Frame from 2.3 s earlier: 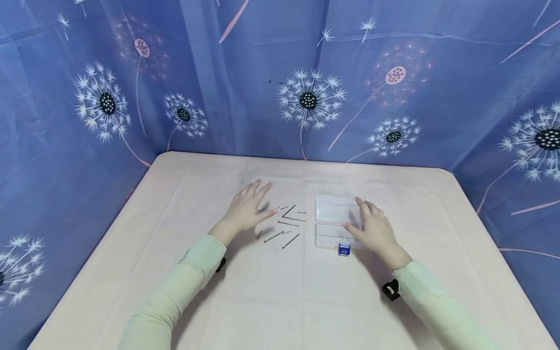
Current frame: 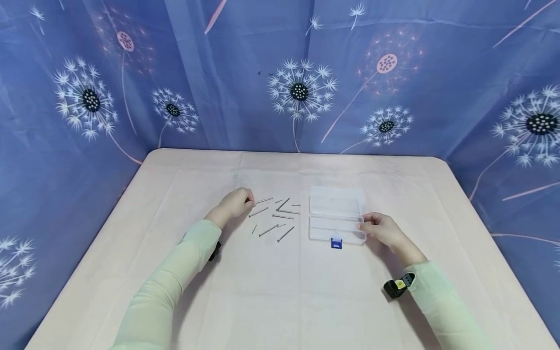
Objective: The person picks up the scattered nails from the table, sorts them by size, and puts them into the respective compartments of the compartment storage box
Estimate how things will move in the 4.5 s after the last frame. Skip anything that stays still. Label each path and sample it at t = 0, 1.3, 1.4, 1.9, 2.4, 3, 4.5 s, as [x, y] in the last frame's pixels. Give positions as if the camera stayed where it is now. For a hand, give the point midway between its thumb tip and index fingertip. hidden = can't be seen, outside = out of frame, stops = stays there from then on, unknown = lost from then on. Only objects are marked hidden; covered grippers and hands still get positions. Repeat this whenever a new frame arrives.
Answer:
long steel nail: [263, 200] [260, 204] [261, 204] [271, 203] [283, 207] [305, 209] [327, 215]
left hand: [255, 204] [252, 202] [252, 202] [263, 202] [277, 204] [296, 205] [323, 210]

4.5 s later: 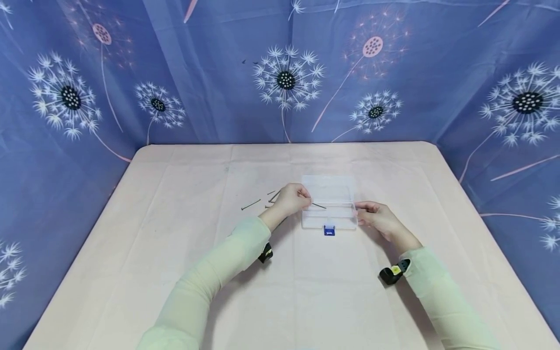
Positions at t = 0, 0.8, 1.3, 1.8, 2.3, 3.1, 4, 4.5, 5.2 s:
left hand: [314, 200] [316, 198] [305, 193] [285, 191] [263, 195] [246, 207] stops

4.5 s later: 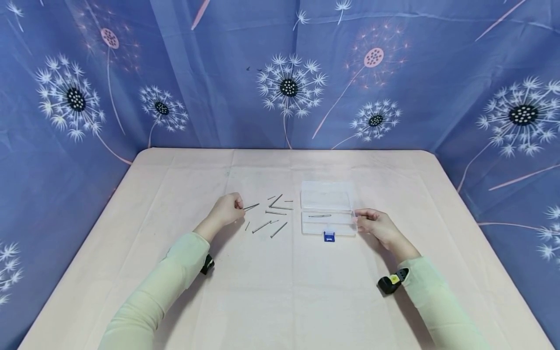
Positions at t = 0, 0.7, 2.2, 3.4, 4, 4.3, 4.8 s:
long steel nail: [250, 206] [249, 205] [279, 207] [306, 209] [318, 208] [323, 211] [326, 213]
left hand: [244, 210] [244, 209] [272, 207] [299, 207] [314, 206] [319, 208] [324, 210]

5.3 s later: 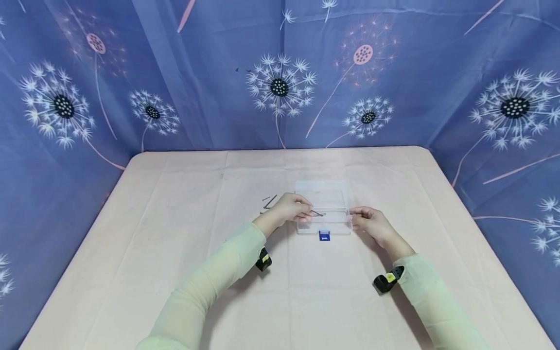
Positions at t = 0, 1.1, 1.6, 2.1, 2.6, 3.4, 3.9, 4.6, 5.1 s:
long steel nail: [273, 230] [273, 230] [273, 230] [273, 230] [273, 230] [277, 235] [273, 229] [270, 225] [276, 218]
left hand: [315, 209] [297, 205] [283, 213] [272, 227] [271, 238] [267, 237] [266, 237] [266, 226] [271, 218]

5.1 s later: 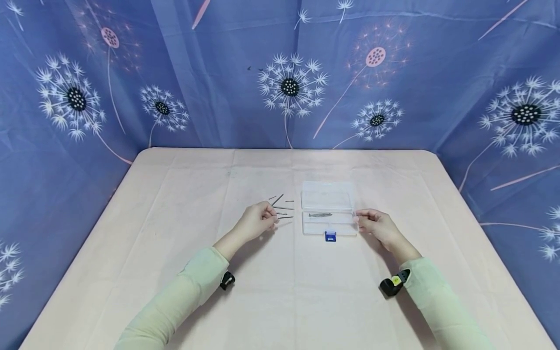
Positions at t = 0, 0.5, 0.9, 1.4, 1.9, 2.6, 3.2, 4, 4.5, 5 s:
long steel nail: [283, 218] [294, 212] [302, 209] [311, 207] [315, 208] [322, 212] stops
left hand: [279, 218] [287, 214] [295, 210] [304, 208] [311, 208] [319, 209] [311, 211] [291, 212] [274, 217] [262, 227]

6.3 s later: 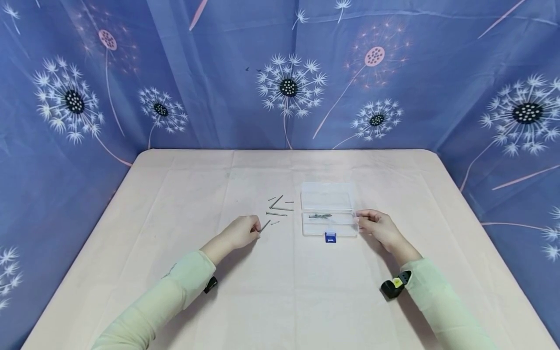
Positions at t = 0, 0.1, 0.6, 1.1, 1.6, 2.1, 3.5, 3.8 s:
long steel nail: [264, 227] [263, 226] [266, 226] [273, 220] [287, 216] [298, 212] [324, 210] [325, 211]
left hand: [261, 234] [261, 232] [261, 232] [269, 228] [282, 220] [292, 216] [319, 210] [322, 211]

